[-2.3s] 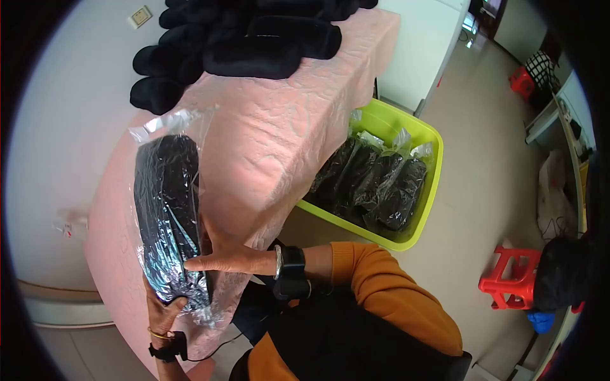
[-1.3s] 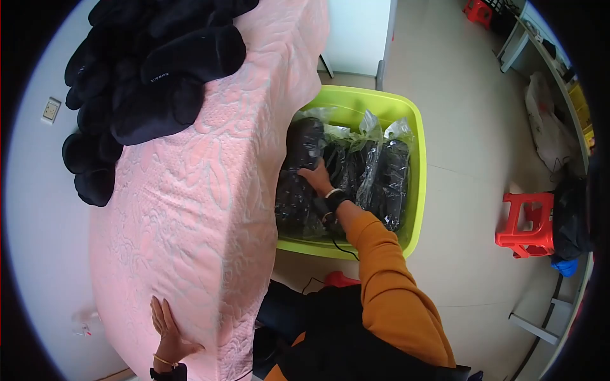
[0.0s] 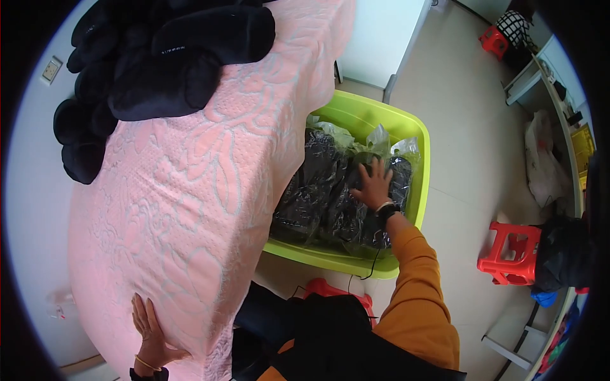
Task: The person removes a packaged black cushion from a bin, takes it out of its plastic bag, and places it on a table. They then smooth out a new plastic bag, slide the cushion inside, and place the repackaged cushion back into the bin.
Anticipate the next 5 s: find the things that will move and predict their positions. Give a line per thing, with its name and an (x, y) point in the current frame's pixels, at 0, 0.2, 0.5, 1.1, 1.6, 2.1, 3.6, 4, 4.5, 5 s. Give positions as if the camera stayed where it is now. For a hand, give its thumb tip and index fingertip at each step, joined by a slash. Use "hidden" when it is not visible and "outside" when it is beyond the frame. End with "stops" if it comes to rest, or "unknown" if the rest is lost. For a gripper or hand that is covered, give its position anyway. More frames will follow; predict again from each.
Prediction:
black cushion with white lettering: (164, 87) (164, 87) (164, 87) (154, 90) (159, 81) (99, 276) (130, 249) (120, 272) stops
left hand: (193, 356)/(145, 303) (194, 359)/(144, 307) (198, 356)/(152, 303) (197, 354)/(152, 302) (194, 353)/(147, 303) (105, 376)/(100, 332) outside (282, 378)/(281, 374) (271, 366)/(276, 362) (270, 350)/(278, 345)
right hand: (354, 194)/(363, 166) (363, 205)/(372, 172) (370, 190)/(373, 164) (180, 106)/(158, 52) (164, 87)/(170, 47) (92, 268)/(96, 275) (121, 248)/(97, 237) outside outside outside

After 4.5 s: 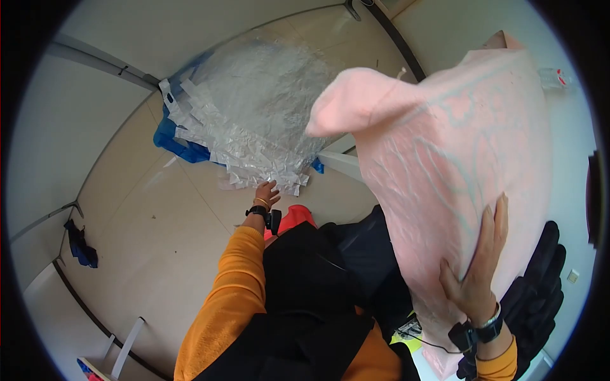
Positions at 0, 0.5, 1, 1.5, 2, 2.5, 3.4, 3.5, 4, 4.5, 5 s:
clear plastic bag with white handle strip: hidden hidden (282, 149) (281, 134) hidden (518, 258) (504, 262) (506, 262) (493, 277) (486, 255) (481, 252)
left hand: (273, 179)/(269, 180) (279, 165)/(274, 172) (292, 171)/(293, 165) (271, 123)/(274, 120) (526, 282)/(553, 265) (449, 337)/(485, 308) (475, 264)/(503, 225) (486, 239)/(510, 189) (504, 306)/(531, 282) (494, 231)/(515, 192) (552, 163)/(549, 133)
right hand: (457, 257)/(487, 206) (452, 265)/(488, 216) (446, 258)/(478, 212) (447, 258)/(485, 211) (487, 358)/(525, 294) (495, 308)/(498, 296) (460, 315)/(486, 301) (460, 314)/(485, 301) (493, 305)/(517, 292) (484, 293)/(503, 282) (480, 298)/(501, 284)

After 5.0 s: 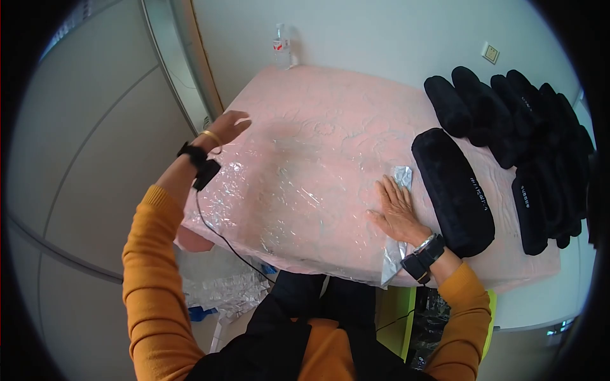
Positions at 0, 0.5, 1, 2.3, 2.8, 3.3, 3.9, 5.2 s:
clear plastic bag with white handle strip: (295, 205) (308, 204) (310, 204) (308, 203) (300, 202) (300, 206) (318, 111) (306, 192)
left hand: (250, 123)/(242, 116) (263, 130)/(253, 137) (263, 117)/(259, 122) (255, 146)/(241, 125) (288, 210)/(289, 177) (219, 207)/(217, 174) (156, 156)/(161, 111) (302, 232)/(299, 194)
right hand: (371, 215)/(382, 184) (355, 194)/(358, 166) unknown

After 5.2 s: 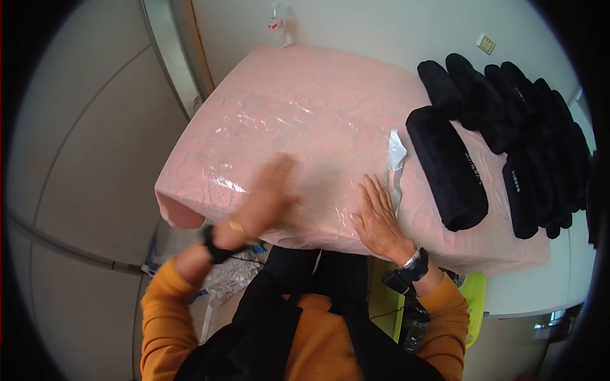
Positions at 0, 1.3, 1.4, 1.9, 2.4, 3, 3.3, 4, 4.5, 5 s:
clear plastic bag with white handle strip: (300, 162) (298, 174) (295, 161) (299, 163) (295, 167) (301, 173) (291, 168) (297, 160) (297, 150) (295, 154)
left hand: (296, 201)/(294, 164) (382, 164)/(369, 137) (375, 158)/(363, 134) (249, 119)/(235, 105) (323, 203)/(327, 168) (269, 193)/(265, 160) (326, 244)/(323, 197) (273, 224)/(276, 193) (220, 165)/(229, 154) (320, 240)/(312, 191)
right hand: (354, 219)/(361, 186) (364, 161)/(372, 136) (362, 155)/(375, 135) (362, 155)/(379, 135) (347, 218)/(359, 178) (335, 237)/(346, 191) (329, 248)/(330, 200) (339, 238)/(353, 202) (353, 223)/(362, 196) (337, 223)/(343, 186)

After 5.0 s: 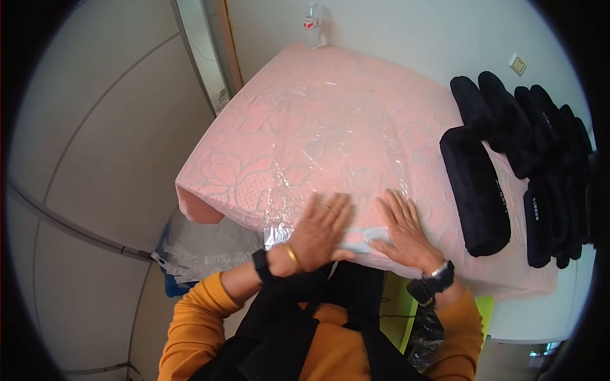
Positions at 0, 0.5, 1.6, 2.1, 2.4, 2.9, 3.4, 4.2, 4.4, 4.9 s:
clear plastic bag with white handle strip: (335, 162) (355, 173) (355, 188) (355, 184) (350, 192) (355, 185) (371, 184) (347, 145) (358, 140) (372, 164)
left hand: (354, 256)/(351, 204) (275, 213)/(259, 170) (359, 252)/(367, 200) (300, 190)/(289, 152) (352, 202)/(346, 156) (308, 161)/(296, 127) (352, 153)/(343, 122) (288, 187)/(298, 175) (253, 137)/(266, 122) (268, 164)/(279, 138)
right hand: (373, 239)/(382, 200) (382, 275)/(397, 232) unknown

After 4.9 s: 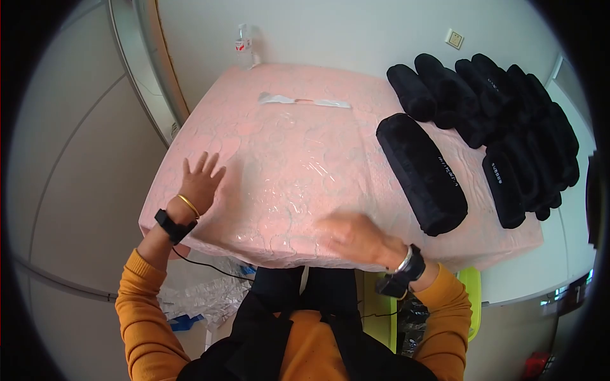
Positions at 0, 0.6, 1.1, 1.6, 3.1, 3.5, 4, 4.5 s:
clear plastic bag with white handle strip: (300, 171) (303, 167) (316, 179) (306, 180) (298, 212) (302, 201) (295, 205) (294, 201)
left hand: (216, 190)/(220, 164) (252, 252)/(243, 202) (256, 252)/(248, 214) (286, 264)/(279, 217) (287, 261)/(278, 213) (249, 232)/(239, 194) (311, 225)/(307, 182) (250, 192)/(240, 163)
right hand: (324, 245)/(321, 220) (342, 248)/(355, 206) (348, 252)/(351, 221) (340, 242)/(343, 213) (334, 246)/(349, 203) (339, 251)/(353, 209) (332, 216)/(343, 176) (333, 230)/(344, 188)

